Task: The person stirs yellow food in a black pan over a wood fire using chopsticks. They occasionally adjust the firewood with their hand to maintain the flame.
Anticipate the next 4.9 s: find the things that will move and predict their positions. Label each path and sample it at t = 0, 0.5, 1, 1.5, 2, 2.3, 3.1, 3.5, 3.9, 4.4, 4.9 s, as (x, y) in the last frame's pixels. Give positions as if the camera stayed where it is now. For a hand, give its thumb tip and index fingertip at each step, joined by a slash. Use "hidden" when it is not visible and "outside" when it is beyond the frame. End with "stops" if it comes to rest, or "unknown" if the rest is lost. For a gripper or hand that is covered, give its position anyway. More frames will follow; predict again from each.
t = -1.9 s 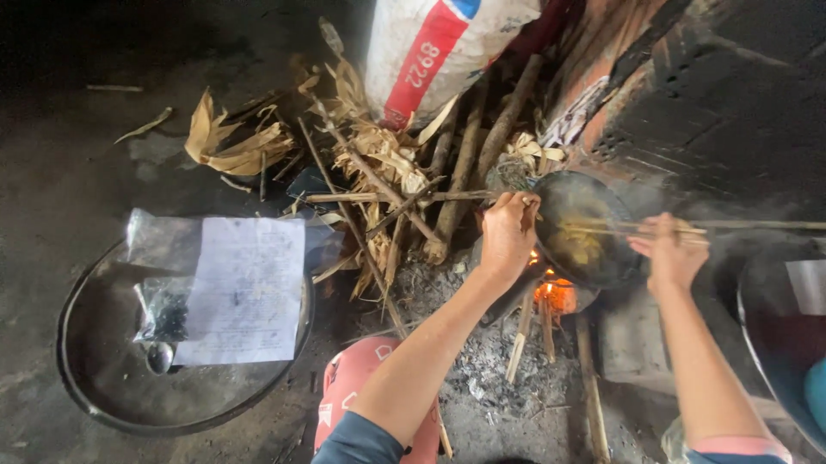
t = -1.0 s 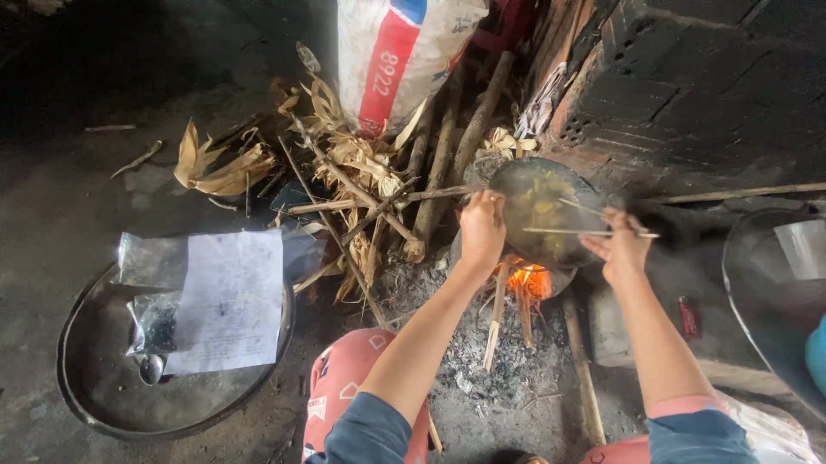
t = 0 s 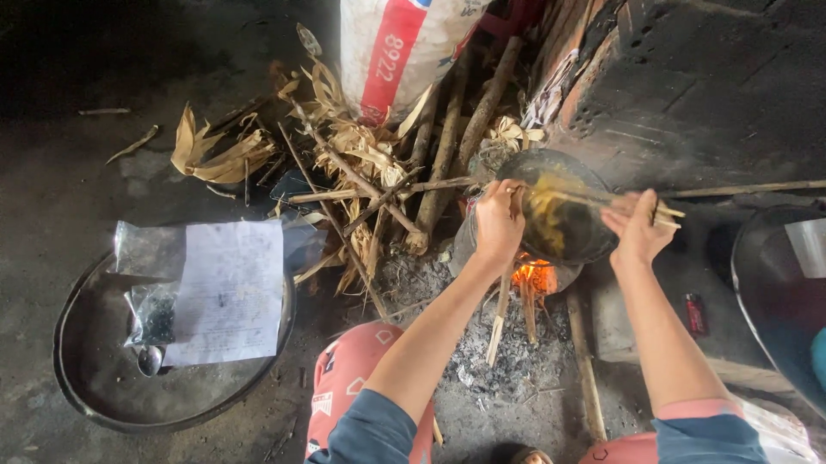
black speckled pan with yellow food: (555, 206) (555, 208) (552, 211) (549, 211) (557, 209) (558, 209) (557, 209) (560, 208) (563, 207) (576, 200) (579, 204)
pair of long wooden chopsticks: (613, 206) (640, 220) (594, 292) (557, 348) (527, 394) (539, 409) (535, 395) (608, 420) (606, 386) (559, 327) (616, 314)
pale split firewood stick: (499, 316) (499, 316) (499, 316) (499, 316) (524, 316) (530, 330) (526, 319) (584, 347) (597, 324) hidden hidden
left hand: (520, 192)/(524, 193) (512, 202)/(537, 182) (512, 171)/(518, 169) (498, 171)/(505, 170) (522, 177)/(528, 177) (511, 184)/(523, 174) (521, 181)/(529, 182) (519, 185)/(528, 176) (526, 186)/(534, 183) stops
right hand: (649, 189)/(631, 195) (677, 206)/(658, 206) (493, 314)/(516, 332) (492, 319)/(506, 327) (516, 359)/(529, 362) (526, 371)/(538, 391) (523, 363)/(530, 370) (595, 390)/(600, 372) (594, 356)/(610, 370) (550, 308)/(566, 318) (619, 262)/(606, 273)

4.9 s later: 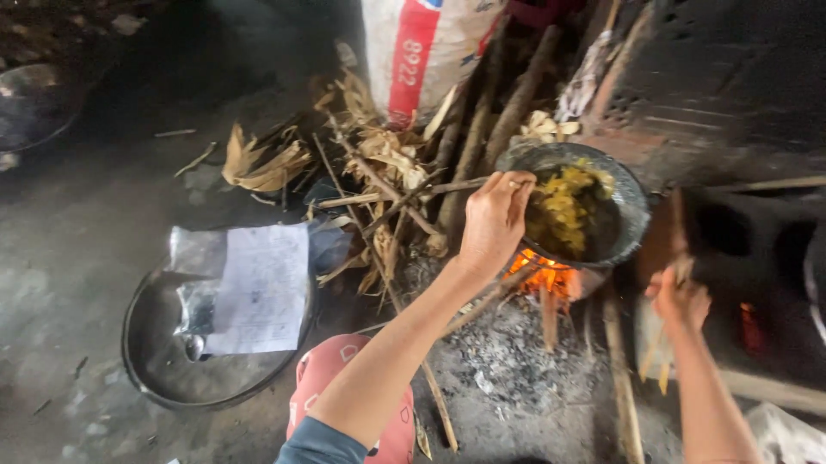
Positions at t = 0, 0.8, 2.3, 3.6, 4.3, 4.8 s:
black speckled pan with yellow food: (580, 205) (590, 223) (595, 207) (579, 210) stops
pair of long wooden chopsticks: (665, 325) (758, 229) (675, 213) (675, 218) (673, 232) (646, 219)
left hand: (527, 186)/(534, 182) (542, 193)/(548, 197) (531, 173)/(534, 177) (509, 193)/(522, 196) (529, 199)/(535, 207) (531, 175)/(536, 182)
right hand: (668, 267)/(654, 279) (799, 197)/(774, 215) (695, 198)/(682, 199) (702, 197)/(687, 205) (694, 206)/(677, 219) (677, 201)/(659, 208)

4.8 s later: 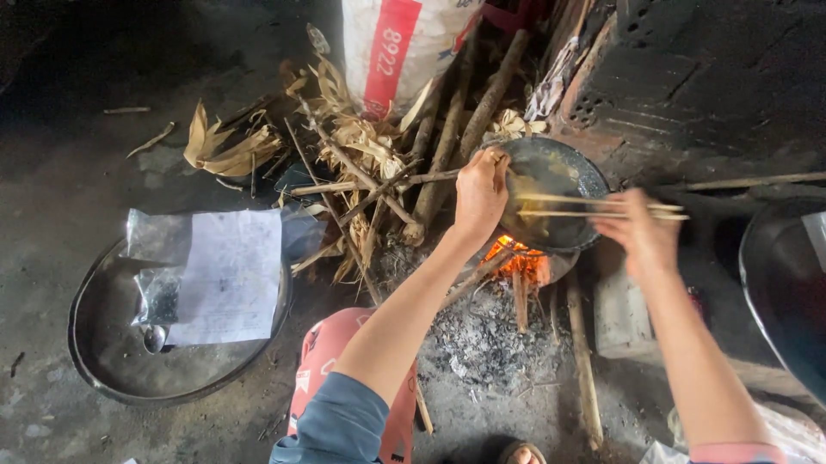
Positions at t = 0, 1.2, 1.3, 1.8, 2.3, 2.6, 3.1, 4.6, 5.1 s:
pair of long wooden chopsticks: (601, 208) (595, 214) (597, 217) (638, 222) (617, 204) (603, 212) (593, 201) (619, 219) (614, 211)
small folded brown pot holder: hidden (507, 185) (513, 192) (509, 194) (505, 171) (513, 177) (503, 164) (509, 183) hidden
left hand: (501, 162)/(505, 169) (504, 177)/(501, 184) (502, 177)/(503, 186) (499, 170)/(504, 179) (496, 161)/(496, 167) (506, 166)/(507, 175) (488, 160)/(494, 160) (500, 173)/(499, 185) (499, 177)/(510, 175)
right hand: (628, 191)/(612, 198) (621, 199)/(604, 201) (630, 196)/(607, 204) (664, 198)/(644, 209) (659, 189)/(636, 189) (638, 193)/(621, 200) (616, 192)/(602, 195) (649, 196)/(627, 211) (640, 190)/(623, 201)

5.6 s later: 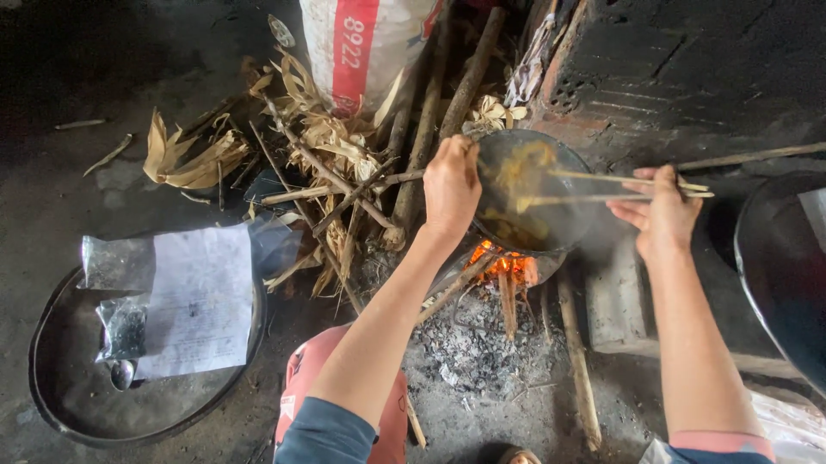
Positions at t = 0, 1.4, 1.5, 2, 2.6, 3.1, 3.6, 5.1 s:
black speckled pan with yellow food: (530, 191) (528, 193) (529, 193) (525, 194) (526, 198) (517, 199) stops
pair of long wooden chopsticks: (622, 189) (629, 191) (622, 199) (605, 175) (625, 198) (590, 182) (644, 216) (621, 173)
left hand: (467, 152)/(473, 155) (470, 160)/(472, 164) (472, 163)/(477, 166) (466, 161)/(469, 166) (460, 183)/(469, 174) (463, 172)/(462, 171) (471, 179)/(473, 173) (453, 165)/(453, 171)
right hand: (666, 165)/(637, 174) (666, 168)/(643, 175) (648, 173)/(628, 185) (649, 157)/(625, 169) (656, 170)/(634, 187) (621, 156)/(603, 169) (667, 186)/(650, 197) (653, 155)/(627, 165)

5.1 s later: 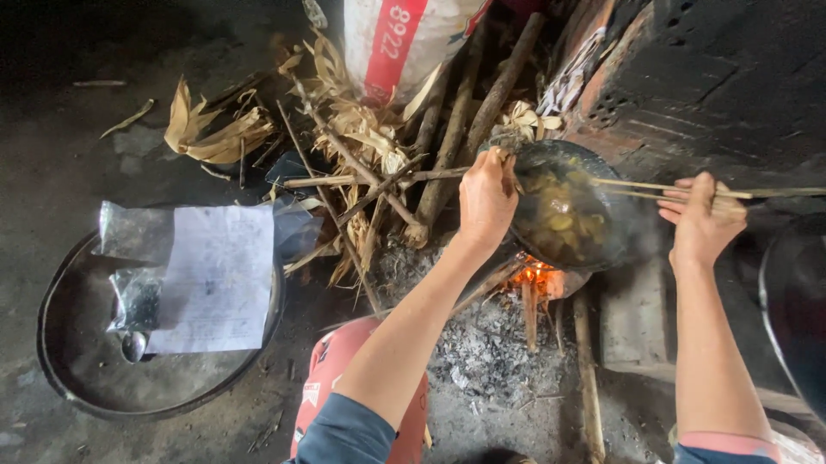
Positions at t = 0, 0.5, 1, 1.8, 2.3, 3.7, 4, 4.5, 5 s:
pair of long wooden chopsticks: (667, 192) (609, 186) (669, 223) (669, 208) (689, 210) (674, 235) (667, 213) (676, 216) (663, 209)
left hand: (503, 166)/(503, 172) (495, 176)/(504, 171) (505, 181)/(508, 183) (515, 184)/(514, 174) (505, 180)/(516, 169) (516, 192)/(523, 195) (508, 177)/(517, 169) (520, 169)/(525, 169) (508, 184)/(517, 176)
right hand: (704, 178)/(674, 185) (636, 177)/(622, 179) (703, 201)/(681, 211) (720, 185)/(683, 202) (732, 186)/(702, 197) (700, 210)/(679, 223) (716, 196)/(684, 201) (727, 201)/(713, 217) (707, 189)/(676, 198)

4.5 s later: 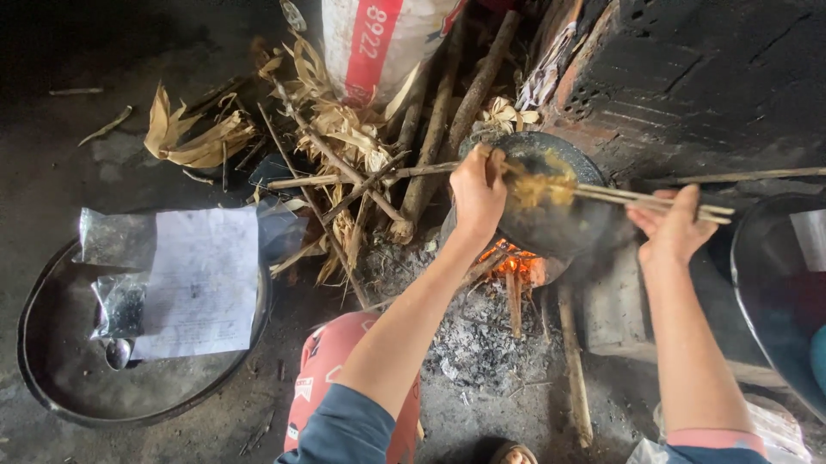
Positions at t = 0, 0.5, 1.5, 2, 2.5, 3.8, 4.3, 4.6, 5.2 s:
pair of long wooden chopsticks: (645, 201) (632, 194) (617, 195) (575, 176) (602, 174) (654, 218) (642, 200) (593, 213) (629, 213)
small folded brown pot holder: (498, 162) hidden hidden hidden hidden hidden (515, 164) (513, 171) (504, 174)
left hand: (495, 160)/(499, 160) (484, 175)/(492, 167) (475, 170)/(479, 168) (467, 169)/(469, 168) (471, 185)/(482, 176) (495, 155)/(494, 154) (494, 160)/(504, 154) (500, 152)/(500, 161) (501, 168)/(504, 176)
right hand: (690, 184)/(679, 200) (671, 173)/(644, 184) (651, 174)/(625, 188) (599, 158)/(581, 168) (624, 163)/(608, 168) (684, 190)/(659, 203) (685, 177)/(657, 188) (617, 190)/(602, 199) (653, 192)/(634, 198)

